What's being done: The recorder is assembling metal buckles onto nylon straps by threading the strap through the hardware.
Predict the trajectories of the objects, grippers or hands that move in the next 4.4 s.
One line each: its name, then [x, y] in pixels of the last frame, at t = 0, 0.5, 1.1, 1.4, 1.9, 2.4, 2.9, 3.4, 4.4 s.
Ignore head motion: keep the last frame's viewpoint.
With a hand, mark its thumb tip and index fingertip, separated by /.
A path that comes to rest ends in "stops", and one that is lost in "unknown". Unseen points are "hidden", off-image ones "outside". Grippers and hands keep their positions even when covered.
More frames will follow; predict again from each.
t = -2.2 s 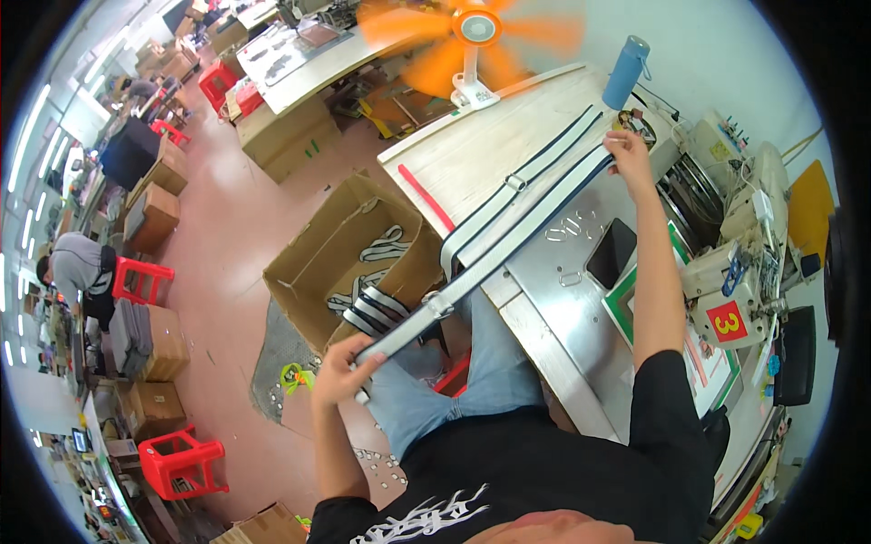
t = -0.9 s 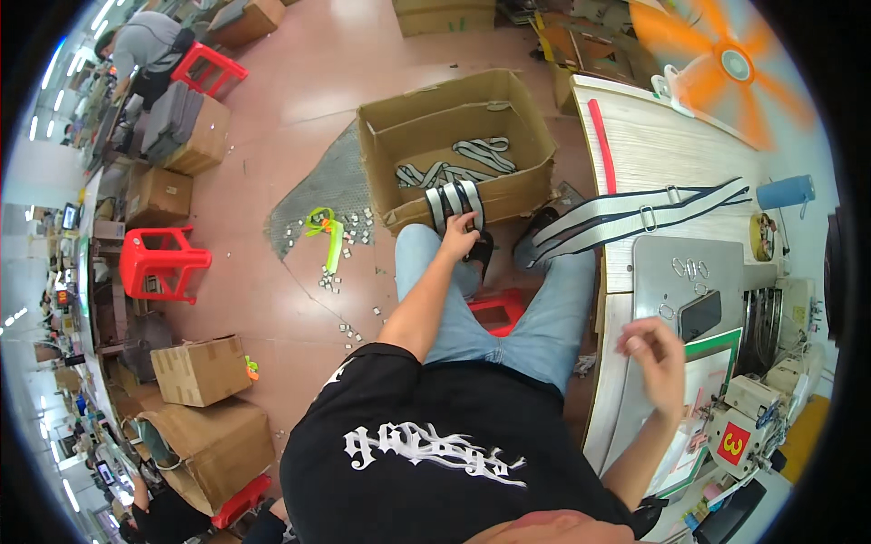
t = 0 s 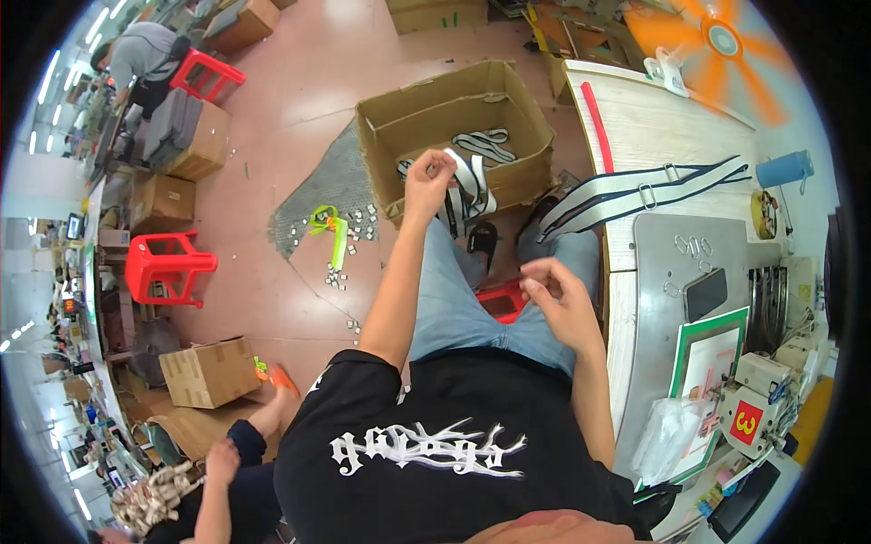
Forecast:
white and navy strap with buckle: [467, 180] [429, 137] [535, 109] [588, 167] [454, 309] [486, 245] [475, 233] [456, 233] [465, 234]
left hand: [452, 165]/[450, 164] [381, 116]/[377, 116] [498, 260]/[507, 249] [424, 248]/[419, 239] [378, 257]/[387, 246] [456, 342]/[474, 340] [456, 198]/[481, 168] [424, 167]/[452, 144] [461, 216]/[496, 208]
right hand: [526, 284]/[525, 269] [468, 195]/[469, 189] [604, 6]/outside [800, 124]/[783, 90] [527, 271]/[534, 277] [487, 184]/[458, 178] [483, 284]/[473, 283] [481, 301]/[477, 309] [500, 226]/[494, 216]

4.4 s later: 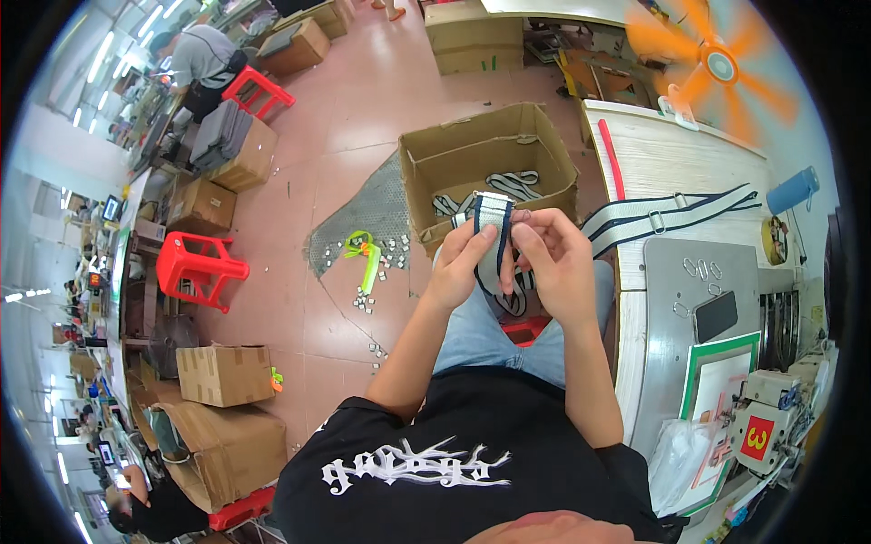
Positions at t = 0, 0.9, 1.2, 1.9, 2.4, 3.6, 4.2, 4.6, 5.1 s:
white and navy strap with buckle: [491, 245] [471, 253] [465, 244] [479, 297] [549, 269] [591, 281] [589, 291] stops
small metal ring: [680, 310] [680, 310] [680, 310] [680, 310] [680, 310] [680, 310] [667, 314] [613, 307] [601, 313]
left hand: [488, 224]/[519, 221] [464, 220]/[489, 195] [405, 136]/[416, 124] [308, 130]/[309, 125] [556, 241]/[566, 239] [599, 295]/[610, 284] [600, 301]/[599, 307] [599, 314]/[601, 316] [590, 319]/[595, 316]
right hand: [520, 232]/[516, 224] [513, 265]/[517, 239] [487, 304]/[482, 309] [704, 476]/[713, 450] [557, 278]/[567, 235] [600, 308]/[586, 312] [660, 322]/[668, 317] [612, 320]/[618, 300] [604, 324]/[612, 311]

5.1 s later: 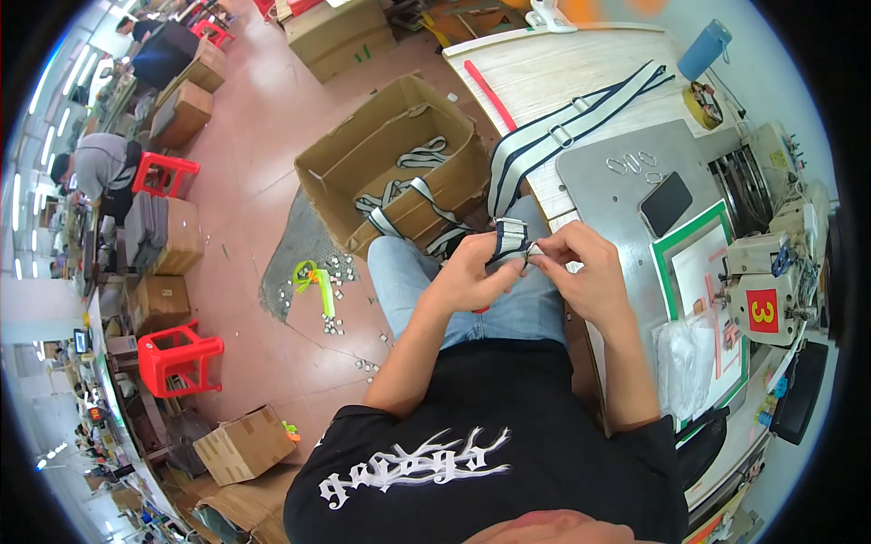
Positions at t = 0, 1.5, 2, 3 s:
white and navy strap with buckle: [510, 242] [490, 248] [495, 244] [505, 248]
left hand: [523, 264]/[528, 259] [486, 242]/[501, 213] [487, 242]/[481, 211] [491, 241]/[493, 233]
right hand: [539, 263]/[541, 247] [496, 247]/[502, 230] [506, 238]/[503, 232] [512, 237]/[526, 233]

